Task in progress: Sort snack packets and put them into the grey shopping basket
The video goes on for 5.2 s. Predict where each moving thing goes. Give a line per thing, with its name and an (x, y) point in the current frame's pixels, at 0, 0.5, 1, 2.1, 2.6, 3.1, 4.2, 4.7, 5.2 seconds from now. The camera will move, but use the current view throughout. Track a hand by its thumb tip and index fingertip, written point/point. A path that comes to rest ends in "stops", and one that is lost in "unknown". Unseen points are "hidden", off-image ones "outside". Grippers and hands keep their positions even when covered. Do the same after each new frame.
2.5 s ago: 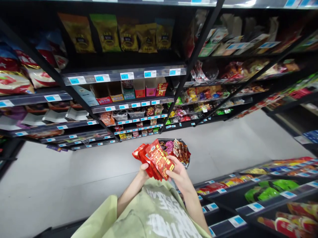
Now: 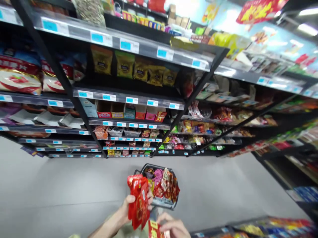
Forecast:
bunch of red snack packets: hidden (158, 183) (162, 176) (120, 164) (120, 160) hidden (132, 158) (139, 166) (139, 170)
red and gold snack packet: (156, 230) (179, 190) (194, 165) (161, 116) (159, 117) stops

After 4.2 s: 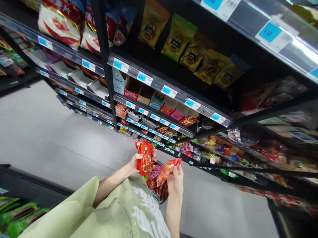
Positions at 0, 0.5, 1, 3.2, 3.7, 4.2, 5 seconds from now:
bunch of red snack packets: (145, 157) (149, 168) (148, 174) (161, 186) (139, 177) (153, 171) (159, 171)
left hand: (142, 157)/(154, 151) (146, 166)/(157, 166) unknown
right hand: (174, 166)/(174, 161) (155, 163)/(157, 158) (153, 169)/(159, 161) (164, 186)/(160, 184) (148, 182)/(145, 180) (152, 173)/(153, 171) (161, 172)/(162, 168)

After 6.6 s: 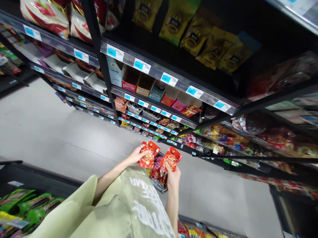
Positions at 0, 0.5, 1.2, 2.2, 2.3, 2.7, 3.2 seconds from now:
bunch of red snack packets: (149, 155) (154, 154) (153, 153) (151, 174) (154, 174) (151, 159) (148, 164)
left hand: (149, 151)/(149, 148) (150, 148)/(150, 145) (154, 153)/(146, 136) (161, 162)/(161, 163) (162, 161)/(160, 162) (150, 170)/(160, 153) (148, 166)/(152, 158)
right hand: (167, 163)/(169, 161) (162, 165)/(164, 158) (176, 156)/(171, 152) (153, 171)/(152, 164) unknown

